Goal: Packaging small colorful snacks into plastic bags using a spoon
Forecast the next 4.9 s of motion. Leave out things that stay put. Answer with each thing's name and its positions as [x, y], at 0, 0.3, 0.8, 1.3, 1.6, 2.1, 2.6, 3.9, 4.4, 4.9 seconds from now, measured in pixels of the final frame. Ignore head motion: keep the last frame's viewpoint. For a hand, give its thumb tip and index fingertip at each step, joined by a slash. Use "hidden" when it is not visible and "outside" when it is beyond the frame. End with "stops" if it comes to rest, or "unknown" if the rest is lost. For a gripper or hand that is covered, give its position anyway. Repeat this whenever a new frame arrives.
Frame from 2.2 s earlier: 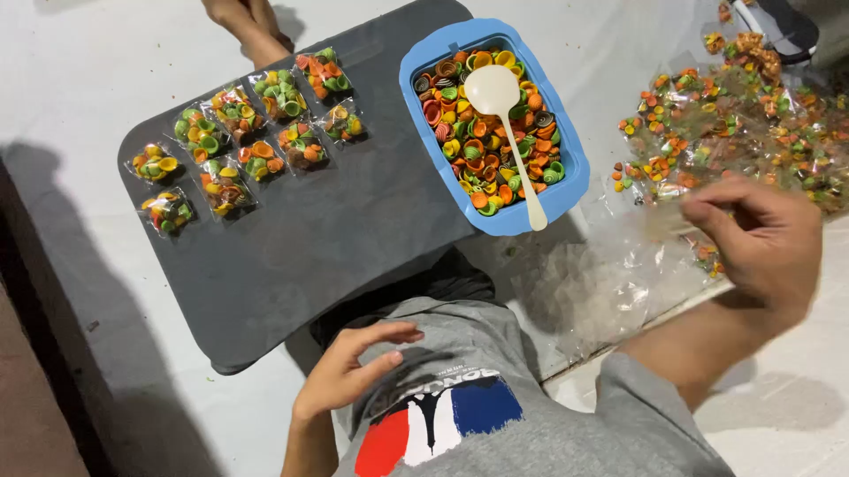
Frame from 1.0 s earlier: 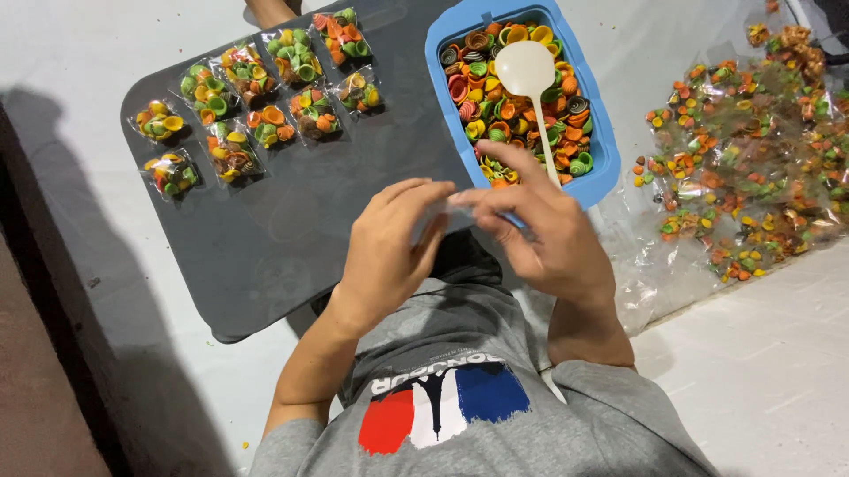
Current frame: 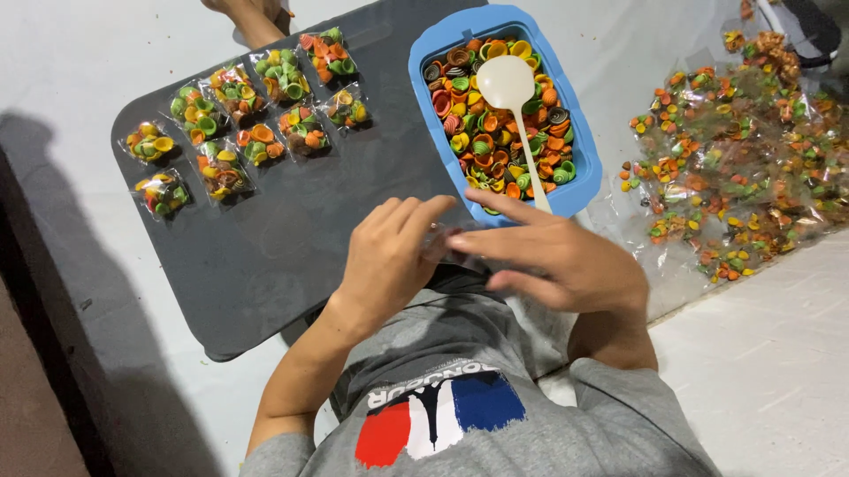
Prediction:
white plastic spoon: [519, 117] [519, 117] [539, 115] [627, 111] [613, 121] [629, 128] [587, 156] [592, 166] [590, 168] [633, 170]
small clear plastic bag: [446, 241] [438, 221] [440, 196] [446, 184] [459, 177] [471, 167] [473, 168] [476, 163] [479, 163] [481, 169]
left hand: [448, 227]/[449, 205] [444, 223]/[429, 185] [456, 198]/[430, 155] [464, 198]/[428, 143] [475, 191]/[446, 128] [480, 188]/[458, 122] [487, 164]/[472, 120] [489, 174]/[466, 118] [493, 175]/[466, 119] [476, 170]/[464, 120]
right hand: [494, 286]/[456, 241] [583, 153]/[548, 154] [534, 137]/[523, 126] [643, 97]/[615, 101] [634, 106]/[625, 102] [662, 112]/[661, 107] [578, 146]/[581, 130] [601, 153]/[601, 165] [600, 155]/[597, 164] [656, 163]/[656, 167]

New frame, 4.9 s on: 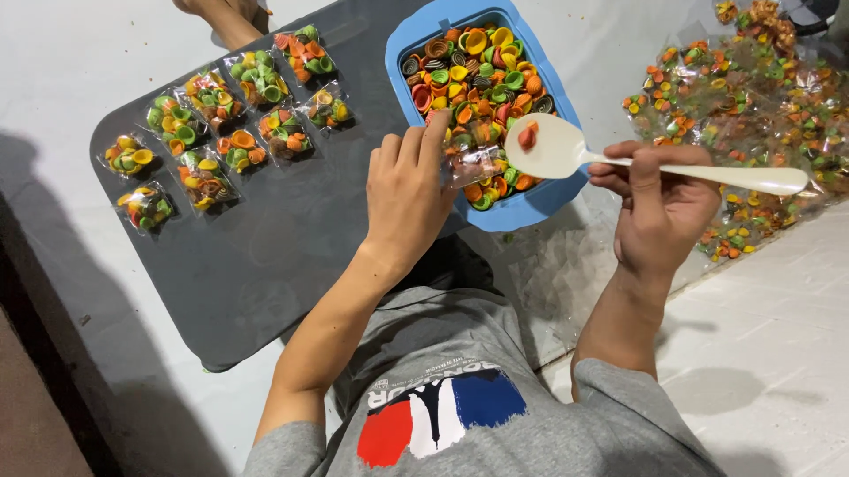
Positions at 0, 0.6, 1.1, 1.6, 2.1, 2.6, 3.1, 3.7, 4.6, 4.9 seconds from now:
white plastic spoon: [621, 160] [591, 183] [598, 163] [552, 181] [619, 110] [562, 6] [588, 42] [605, 62] [617, 99] [610, 109]
small clear plastic bag: [467, 166] [469, 167] [461, 181] [439, 197] [423, 188] [410, 185] [409, 180] [420, 177] [433, 180] [438, 180]
left hand: [462, 166]/[445, 116] [474, 166]/[467, 106] [484, 201]/[472, 129] [417, 178]/[437, 172] [399, 170]/[424, 167] [383, 167]/[404, 157] [381, 161]/[405, 148] [393, 158]/[417, 142] [407, 156]/[432, 142] [412, 157]/[441, 144]
right hand: [644, 151]/[645, 154] [580, 174]/[585, 171] [620, 151]/[617, 149] [553, 181]/[548, 173] [651, 91]/[653, 93] outside [605, 23]/[598, 16] [622, 43]/[620, 33] [637, 72]/[634, 67] [619, 83]/[617, 76]

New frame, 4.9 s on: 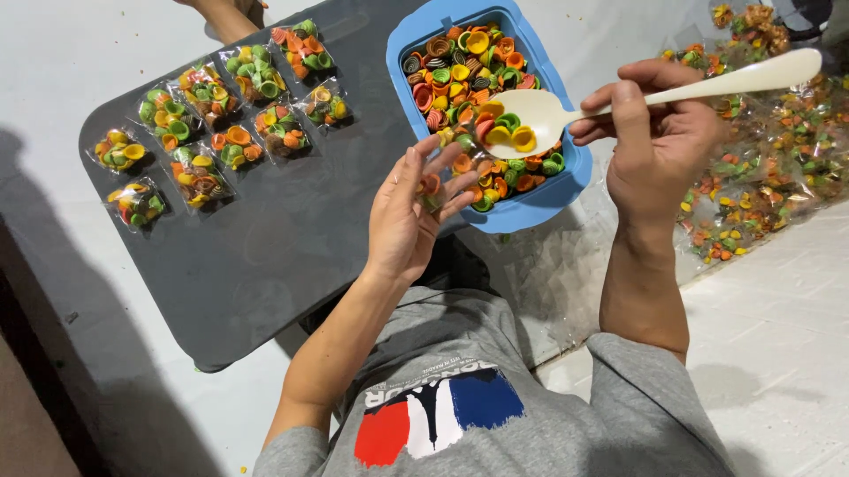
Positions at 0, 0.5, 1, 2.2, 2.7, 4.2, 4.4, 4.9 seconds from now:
white plastic spoon: [613, 109] [596, 105] [583, 98] [600, 91] [651, 99] [667, 108] [673, 121] [662, 139]
small clear plastic bag: [439, 178] [450, 187] [464, 190] [466, 184] [440, 180] [454, 171] [473, 174] [486, 178]
left hand: [414, 154]/[442, 141] [426, 158]/[449, 144] [449, 173]/[470, 152] [442, 174]/[463, 149] [424, 190]/[427, 172] [444, 195]/[441, 150] [464, 199]/[461, 155] [481, 201]/[477, 156]
right hand: [623, 83]/[620, 76] [601, 76]/[595, 68] [589, 58]/[580, 49] [613, 53]/[603, 52] [678, 69]/[670, 68] [696, 85]/[684, 77] [713, 95]/[703, 85] [679, 117]/[673, 106]

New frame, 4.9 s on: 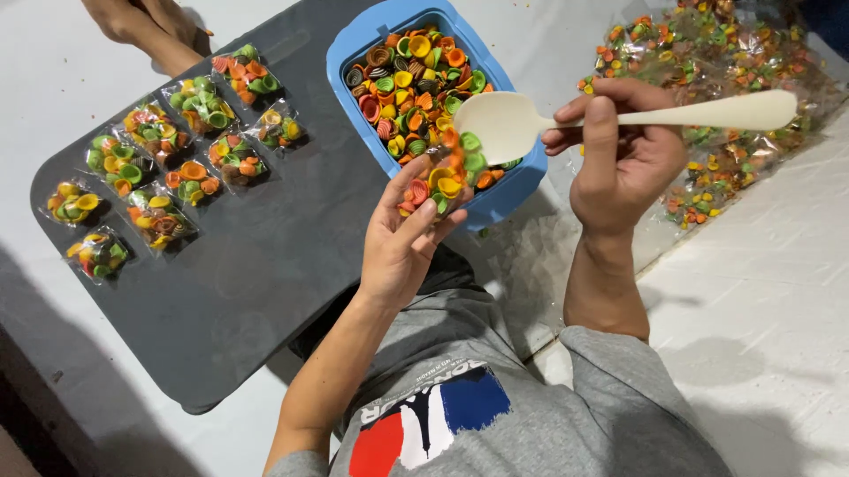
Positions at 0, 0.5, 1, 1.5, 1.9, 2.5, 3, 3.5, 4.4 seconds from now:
white plastic spoon: [590, 122] [597, 125] [534, 150] [487, 178] [493, 193] [509, 204] [495, 203] [496, 207] [517, 196]
small clear plastic bag: [436, 180] [412, 170] [371, 172] [398, 162] [423, 179] [440, 194] [436, 203] [429, 212] [447, 207]
left hand: [433, 204]/[426, 160] [400, 198]/[387, 156] [374, 190]/[367, 157] [381, 184]/[379, 157] [405, 200]/[399, 172] [433, 205]/[425, 180] [416, 193]/[425, 175] [436, 211]/[430, 189] [412, 196]/[435, 181]
right hand: [601, 98]/[597, 88] [644, 130]/[629, 117] [538, 152]/[524, 142] [470, 181]/[459, 173] [455, 195]/[453, 166] [470, 187]/[465, 179] [451, 199]/[449, 189] [451, 196]/[454, 195] [473, 186]/[475, 188]

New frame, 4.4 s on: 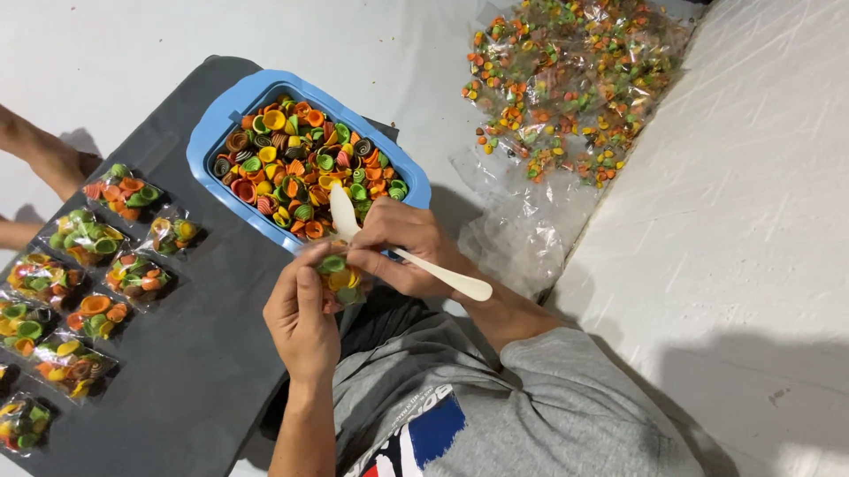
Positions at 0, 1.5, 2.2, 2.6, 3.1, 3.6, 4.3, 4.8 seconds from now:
white plastic spoon: [391, 248] [411, 143] [401, 176] [406, 164] [415, 179] [399, 214] [402, 230] [398, 221]
small clear plastic bag: [337, 276] [308, 293] [309, 278] [306, 280] [328, 278] [334, 277] [336, 281] [339, 285]
left hand: [305, 274]/[324, 252] [264, 277]/[301, 237] [262, 268]/[296, 235] [258, 264]/[292, 233] [291, 263]/[317, 231] [305, 264]/[325, 227] [323, 266]/[329, 230] [336, 268]/[337, 235]
right hand: [346, 253]/[350, 254] [413, 126]/[405, 109] [398, 157]/[390, 157] [409, 142]/[401, 139] [415, 158]/[410, 152] [395, 204]/[392, 198] [397, 224]/[395, 219] [402, 203]/[395, 197]

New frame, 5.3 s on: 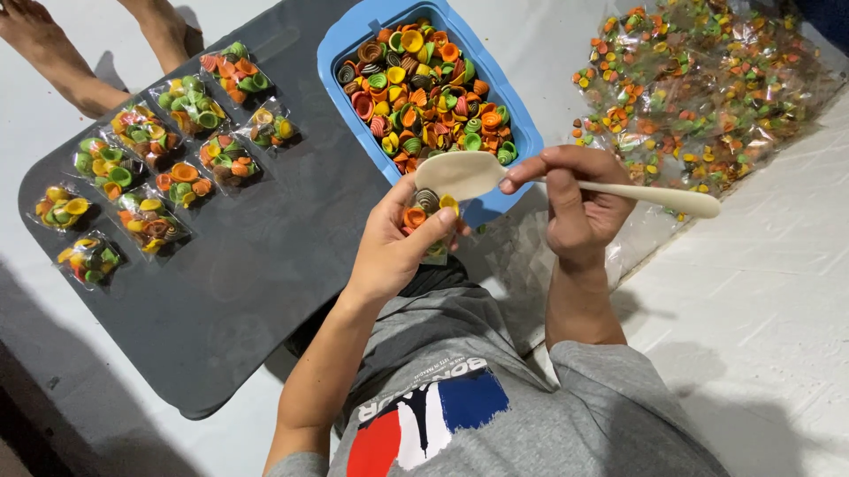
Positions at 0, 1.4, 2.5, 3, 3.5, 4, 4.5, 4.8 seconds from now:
white plastic spoon: [541, 180] [529, 52] [475, 50] [466, 57] [460, 66] stops
small clear plastic bag: [431, 223] [371, 221] [354, 242] [360, 243] [361, 248] [325, 270] [316, 277] [335, 244]
left hand: [452, 212]/[450, 173] [372, 217]/[380, 200] [352, 227]/[360, 215] [362, 226]/[369, 213] [362, 230]/[371, 221] [323, 249]/[323, 229] [308, 266]/[305, 252] [346, 252]/[317, 210]
right hand: [557, 167]/[549, 158] [539, 52]/[518, 31] [445, 67]/[430, 42] [471, 91]/[458, 45] [531, 84]/[513, 71] [384, 332]/[407, 322] [323, 279]/[320, 279] [368, 228]/[364, 221]

